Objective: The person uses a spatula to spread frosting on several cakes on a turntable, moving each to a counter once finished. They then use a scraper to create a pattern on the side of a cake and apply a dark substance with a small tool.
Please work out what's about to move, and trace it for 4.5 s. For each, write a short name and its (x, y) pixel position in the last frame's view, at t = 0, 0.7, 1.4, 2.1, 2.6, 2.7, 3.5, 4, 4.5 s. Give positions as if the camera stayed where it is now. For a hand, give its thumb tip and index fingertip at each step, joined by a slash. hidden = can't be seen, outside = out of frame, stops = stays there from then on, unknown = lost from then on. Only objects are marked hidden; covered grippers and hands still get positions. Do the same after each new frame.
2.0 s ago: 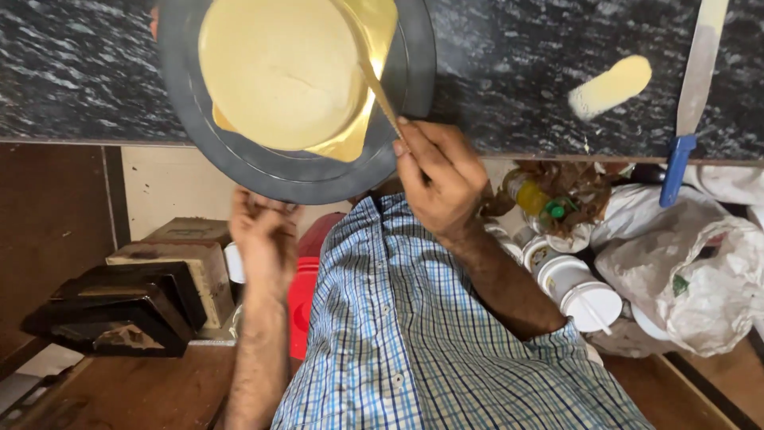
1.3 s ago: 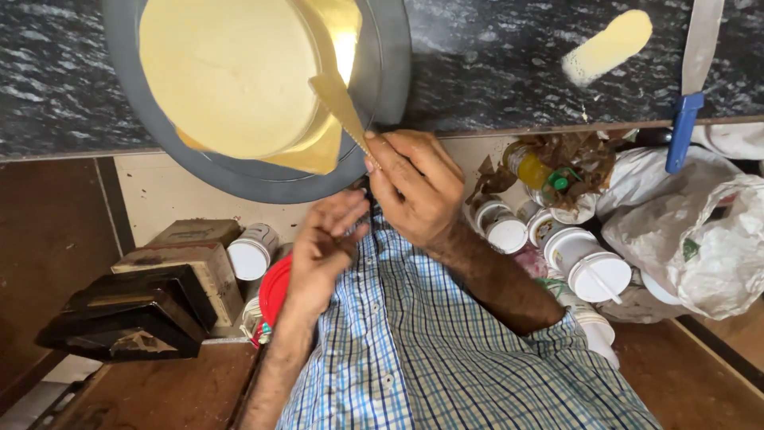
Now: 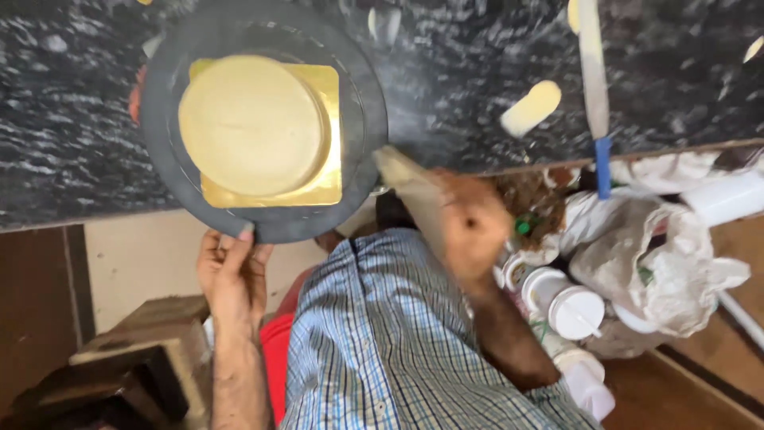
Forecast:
round grey cake turntable: (264, 119) (265, 122) (239, 122) (253, 118) (261, 124) (259, 125) stops
white triangular scraper: (413, 191) outside outside stops
dark rectangular scraper: (384, 24) (384, 24) (395, 13) (353, 121) (399, 85) (432, 61) (389, 224) (451, 181) (345, 103)
left hand: (247, 232)/(232, 214) (234, 210)/(230, 208) (184, 202)/(181, 193) (315, 260)/(299, 229) (306, 271)/(295, 230) (291, 261)/(281, 233) (215, 207)/(213, 203) (225, 213)/(212, 209) (169, 179)/(162, 169)
right hand: (453, 193)/(448, 178) (476, 33)/(495, 9) (389, 27)/(397, 6) (354, 119)/(362, 126) (402, 84)/(408, 95) (435, 72)/(440, 75) (382, 212)/(357, 138) (453, 182)/(472, 125) (348, 95)/(349, 79)

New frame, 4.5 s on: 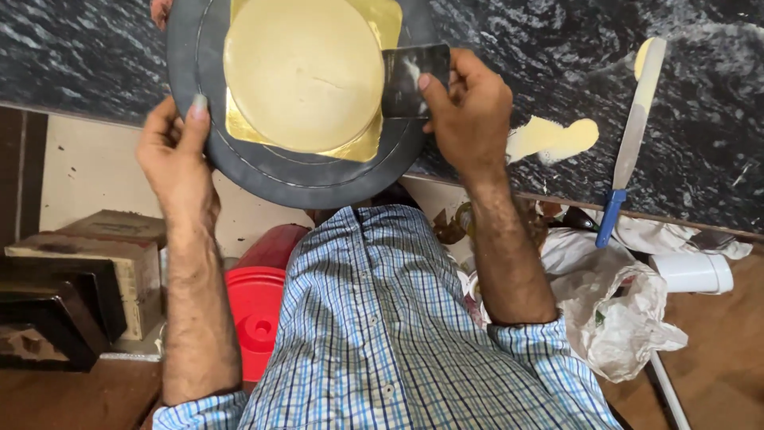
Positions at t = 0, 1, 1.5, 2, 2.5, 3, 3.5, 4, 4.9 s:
round grey cake turntable: (303, 74) (291, 73) (316, 87) (287, 84) stops
yellow frosted cake on gold board: (304, 73) (296, 74) (309, 81) (264, 78) (257, 76) (260, 77) (265, 76) (267, 78) (266, 83)
dark rectangular scraper: (415, 81) (427, 122) (485, 100) (377, 116) (381, 111) (404, 105) (411, 104) (406, 101) (403, 101)
left hand: (200, 107)/(191, 93) (319, 234)/(308, 194) (253, 209)/(236, 169) (232, 211)/(208, 165) (253, 223)/(228, 177) (264, 232)/(239, 178) (270, 232)/(238, 175) (272, 231)/(239, 173) (267, 236)/(233, 177)
right hand: (426, 74)/(430, 58) (449, 116)/(452, 106) (483, 128)/(488, 128) (403, 144)/(408, 129) (408, 136)/(414, 123) (411, 136)/(410, 132) (407, 135)/(408, 141) (405, 137)/(408, 128) (406, 138)/(408, 130)

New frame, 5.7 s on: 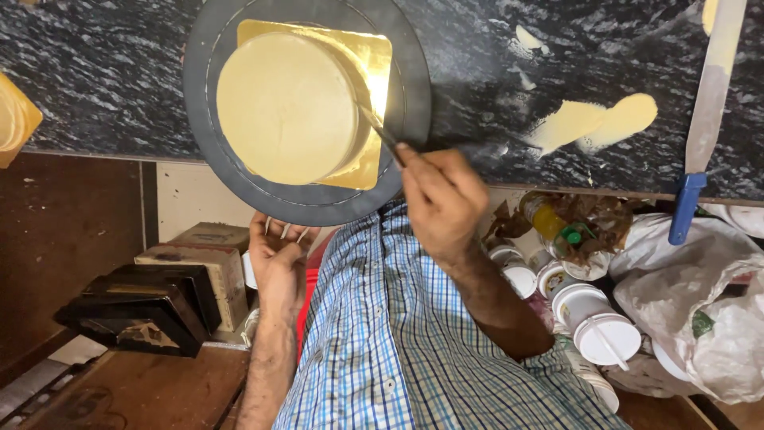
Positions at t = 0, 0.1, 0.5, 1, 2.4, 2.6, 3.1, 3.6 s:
round grey cake turntable: (307, 103) (307, 104) (308, 102) (307, 100) (308, 106) (313, 105) (343, 94) (296, 96)
yellow frosted cake on gold board: (292, 107) (292, 109) (293, 105) (292, 101) (288, 106) (294, 104) (336, 90) (299, 89)
dark rectangular scraper: (381, 131) (410, 121) (384, 132) (395, 126) (382, 138) (385, 137) (514, 121) (377, 203)
left hand: (298, 249)/(270, 199) (297, 249)/(264, 199) (300, 246)/(268, 198) (300, 245)/(267, 195) (304, 251)/(275, 203) (308, 251)/(279, 200) (336, 239)/(322, 199) (250, 168)/(244, 148)
right hand: (414, 151)/(413, 148) (422, 147)/(420, 144) (420, 151)/(419, 140) (424, 147)/(426, 134) (416, 155)/(418, 146) (414, 158)/(415, 152) (523, 134)/(532, 124) (401, 208)/(400, 201)

